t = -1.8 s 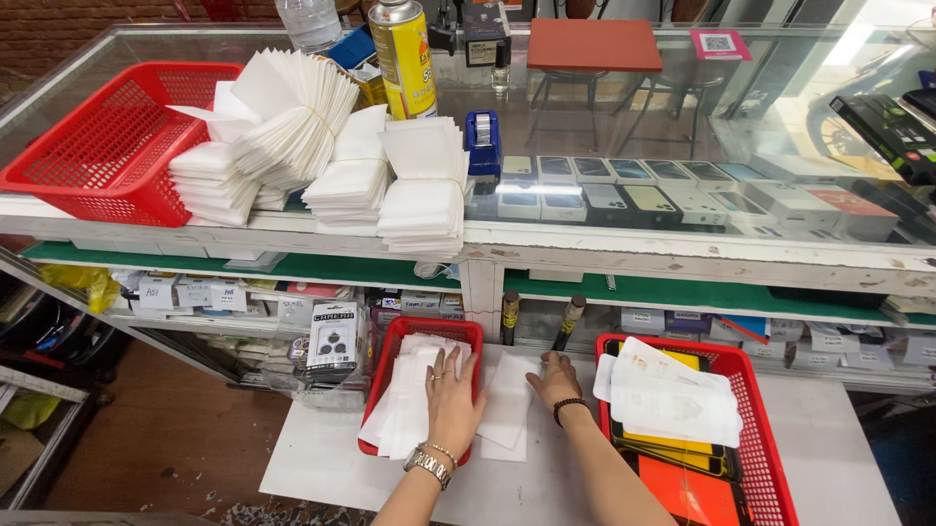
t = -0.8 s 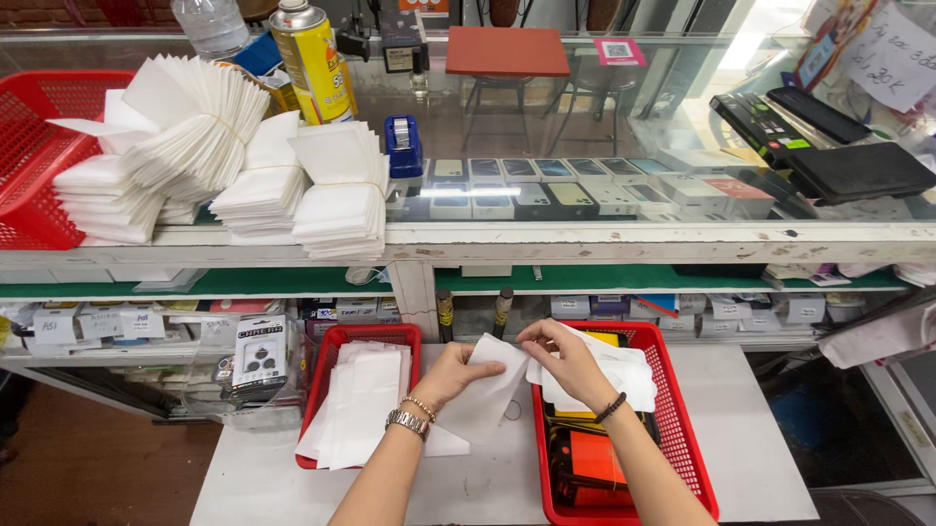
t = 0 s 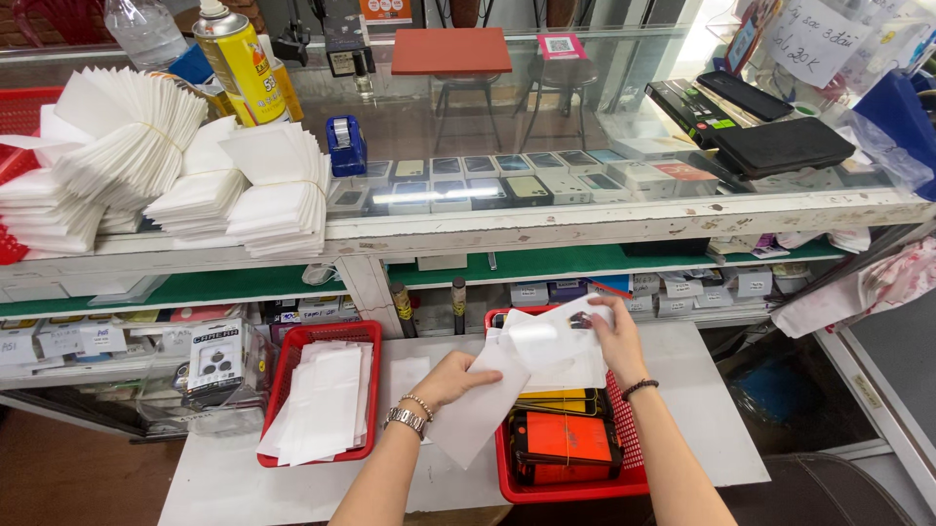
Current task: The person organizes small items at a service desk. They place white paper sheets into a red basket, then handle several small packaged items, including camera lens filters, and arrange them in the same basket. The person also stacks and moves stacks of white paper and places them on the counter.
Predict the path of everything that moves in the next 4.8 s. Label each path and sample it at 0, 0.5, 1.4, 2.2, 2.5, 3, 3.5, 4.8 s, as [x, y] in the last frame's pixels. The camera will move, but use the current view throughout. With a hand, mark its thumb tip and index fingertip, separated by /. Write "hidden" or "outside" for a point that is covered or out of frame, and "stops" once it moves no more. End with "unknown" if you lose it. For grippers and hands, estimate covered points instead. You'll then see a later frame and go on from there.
white paper sleeve: [477, 405] [337, 400] hidden hidden hidden hidden hidden hidden
white paper sleeve: [408, 383] [408, 383] [390, 391] [405, 332] [432, 366] [400, 393] hidden hidden
white screen protector: [556, 333] [555, 357] hidden hidden hidden hidden hidden hidden
white printed screen protector: hidden hidden hidden hidden [460, 320] [532, 302] [557, 357] hidden
stack of white screen protectors: [567, 365] [567, 365] [567, 365] [567, 365] [567, 365] [567, 365] [567, 365] [544, 323]
left hand: [498, 377]/[492, 383] [341, 360]/[304, 339] [396, 378]/[385, 361] [435, 314]/[448, 315] [462, 329]/[473, 333] [437, 366]/[431, 368] [452, 367]/[422, 322] [515, 347]/[488, 313]
right hand: [591, 316]/[589, 304] [490, 350]/[497, 333] [441, 391]/[460, 356] [451, 375]/[452, 370] [477, 353]/[483, 349] [575, 271]/[573, 271] [582, 354]/[604, 333] [578, 329]/[582, 312]

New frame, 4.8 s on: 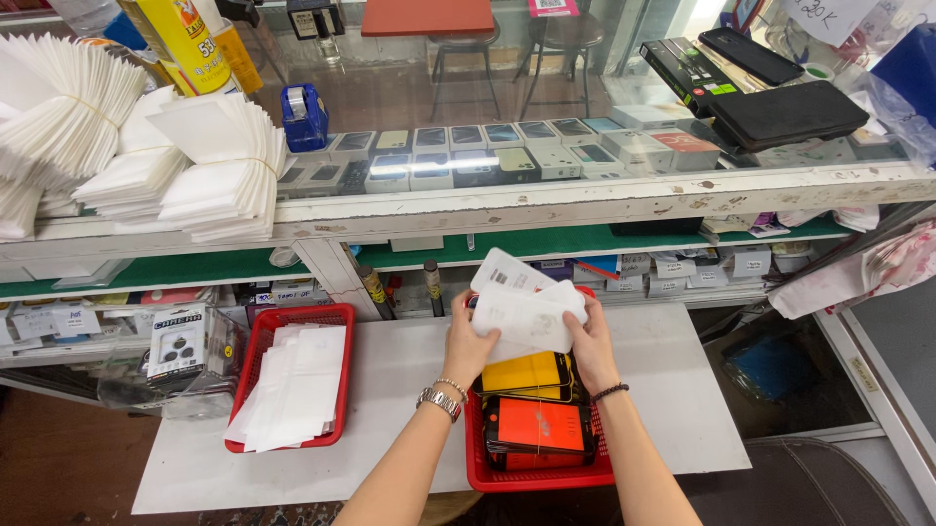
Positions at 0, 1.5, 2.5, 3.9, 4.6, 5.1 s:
stack of white screen protectors: [526, 307] [538, 339] [529, 336] [384, 318] [312, 367] [312, 369]
left hand: [499, 331]/[471, 295] [507, 349]/[502, 329] [554, 346]/[509, 301] [398, 303]/[431, 300] [314, 347]/[398, 358] [316, 345]/[393, 348]
right hand: [565, 312]/[569, 295] [582, 334]/[587, 313] [524, 356]/[543, 329] [444, 336]/[446, 321] [464, 365]/[476, 350] [438, 364]/[450, 358]

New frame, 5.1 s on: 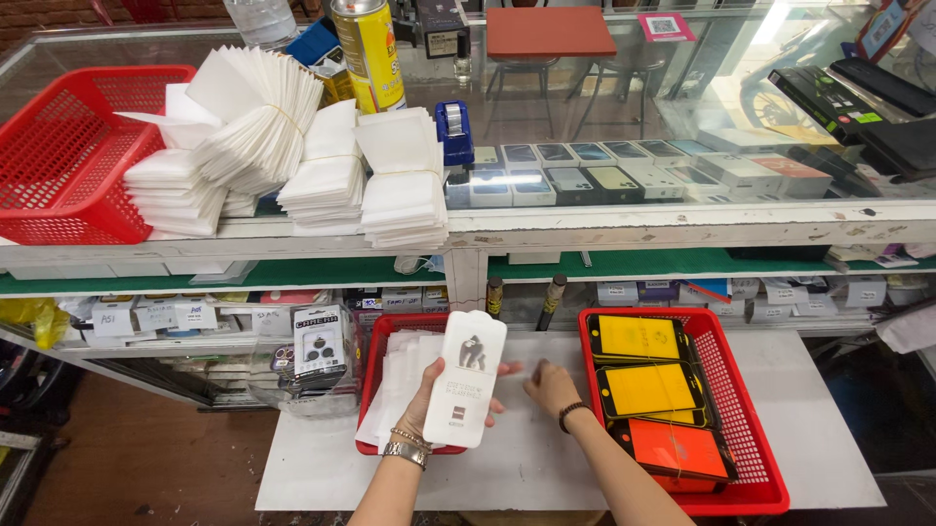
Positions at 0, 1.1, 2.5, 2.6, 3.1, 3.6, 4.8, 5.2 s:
stack of white screen protectors: [465, 378] [595, 418] [662, 386] [656, 385] [658, 393] [677, 438] stops
rubber band: [532, 383] [615, 358] [661, 385] [651, 384] [650, 391] [679, 437] stops
stack of white paper sleeves: [401, 383] [401, 383] [401, 383] [401, 383] [401, 383] [401, 383] [401, 383] [424, 378]
left hand: [435, 354]/[500, 361] [575, 387]/[579, 407] [571, 350]/[566, 343] [595, 381]/[570, 347] [600, 425]/[591, 365] [612, 478]/[610, 386] [417, 364]/[383, 351] [441, 369]/[397, 347]
right hand: [526, 380]/[537, 375] [605, 342]/[596, 342] [677, 366]/[662, 366] [659, 362]/[650, 363] [660, 370]/[648, 370] [667, 482]/[666, 393] [458, 358]/[453, 352] [443, 392]/[445, 358]

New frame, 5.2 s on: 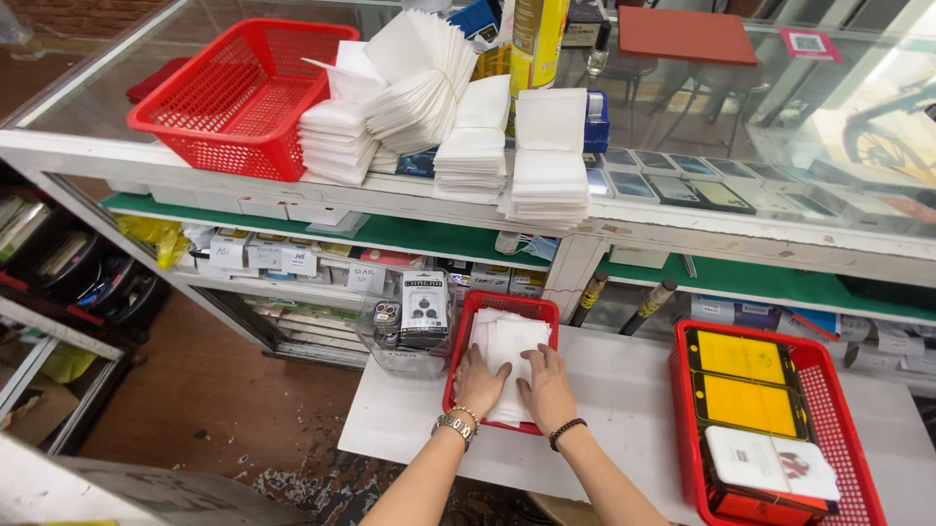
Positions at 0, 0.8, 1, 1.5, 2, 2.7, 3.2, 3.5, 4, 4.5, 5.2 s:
stack of white paper sleeves: [509, 362] [517, 365] [513, 367] [546, 350] [609, 402] [627, 390] [617, 396] [615, 394] [629, 399] [604, 393] [619, 390]
left hand: [516, 357]/[473, 329] [529, 363]/[485, 362] [529, 358]/[514, 370] [540, 348]/[533, 341] [568, 361]/[529, 333] [548, 339]/[569, 344] [560, 347]/[551, 339] [557, 344]/[551, 347] [566, 355]/[551, 360] [577, 392]/[564, 386] [602, 414]/[579, 346]
right hand: [517, 380]/[523, 348] [518, 371]/[553, 358] [520, 367]/[508, 373] [566, 342]/[555, 339] [589, 407]/[625, 368] [637, 382]/[618, 370] [629, 390]/[607, 381] [630, 388]/[608, 377] [601, 392]/[628, 336] [582, 413]/[617, 348] [601, 414]/[632, 352]

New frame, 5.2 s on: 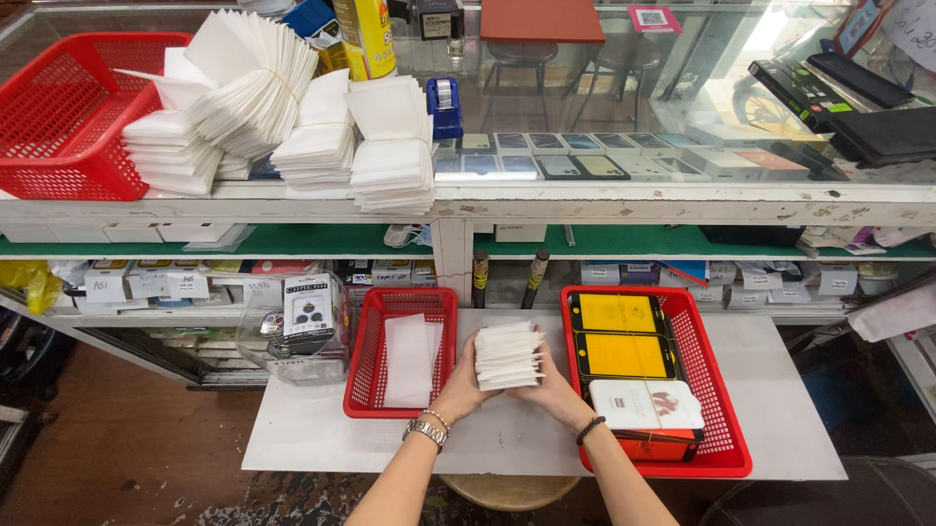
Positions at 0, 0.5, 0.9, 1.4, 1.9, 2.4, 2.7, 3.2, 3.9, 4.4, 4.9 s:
stack of white paper sleeves: [507, 358] [513, 353] [506, 363] [487, 372] [518, 340] [535, 368] [527, 359] [506, 349] [505, 369] [499, 349] [479, 361]
few thin white paper sleeves: [411, 359] [411, 359] [411, 359] [411, 359] [423, 357] [440, 364] [442, 362] [464, 344] hidden hidden hidden
left hand: [512, 385]/[486, 325] [524, 389]/[489, 324] [515, 357]/[495, 327] [482, 342]/[474, 327] [433, 358]/[399, 351] [449, 383]/[402, 352] [445, 376]/[426, 356] [480, 357]/[477, 327] [420, 353]/[423, 348] [484, 354]/[467, 336] [479, 337]/[470, 332]
right hand: [508, 385]/[536, 323] [474, 378]/[495, 315] [557, 323]/[559, 296] [504, 337]/[503, 320] [536, 339]/[521, 337] [550, 368]/[536, 365] [543, 358]/[528, 356] [526, 347]/[508, 347] [503, 382]/[518, 330] [499, 353]/[514, 327] [514, 322]/[505, 317]

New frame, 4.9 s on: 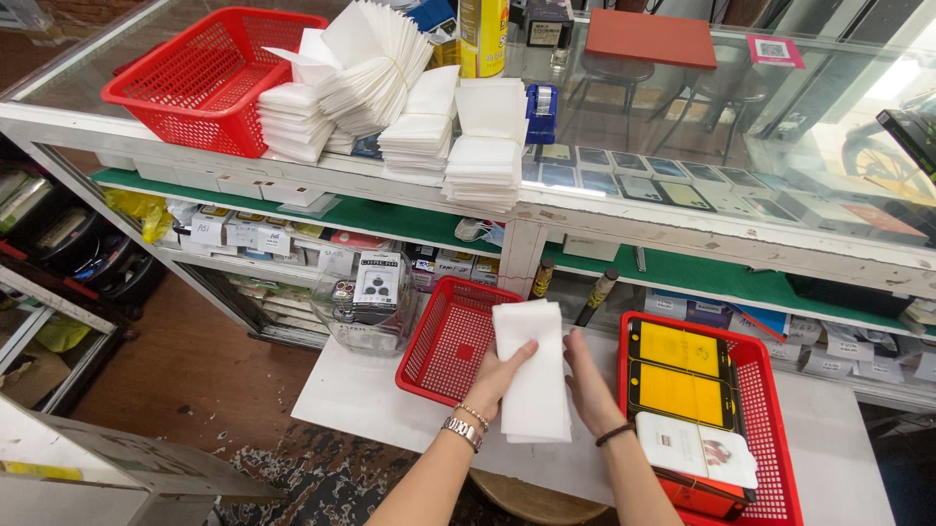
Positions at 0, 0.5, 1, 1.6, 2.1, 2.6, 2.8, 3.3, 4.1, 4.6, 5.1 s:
stack of white paper sleeves: [532, 370] [511, 360] [468, 338] [461, 349] [453, 329] [453, 329] [453, 329] [460, 343] [469, 345] [495, 345] [495, 350]
bunch of camera lens packages: [377, 283] [377, 283] [377, 283] [392, 290] [372, 270] [472, 350] [516, 330] [556, 370] stops
left hand: [534, 347]/[524, 340] [515, 342]/[507, 337] [465, 313]/[433, 288] [414, 299]/[410, 295] [396, 277]/[414, 273] [471, 352]/[496, 340] [518, 338]/[532, 332] [472, 327]/[459, 309] [460, 358]/[454, 325] [499, 332]/[502, 338] [489, 334]/[515, 345]
right hand: [572, 339]/[561, 332] [530, 357]/[540, 344] [472, 334]/[468, 332] [472, 315]/[487, 297] [424, 292]/[430, 285] [583, 296]/[561, 290] [572, 353]/[556, 348] [554, 380]/[598, 382] [462, 346]/[464, 359] [506, 351]/[514, 341] [585, 323]/[545, 326]

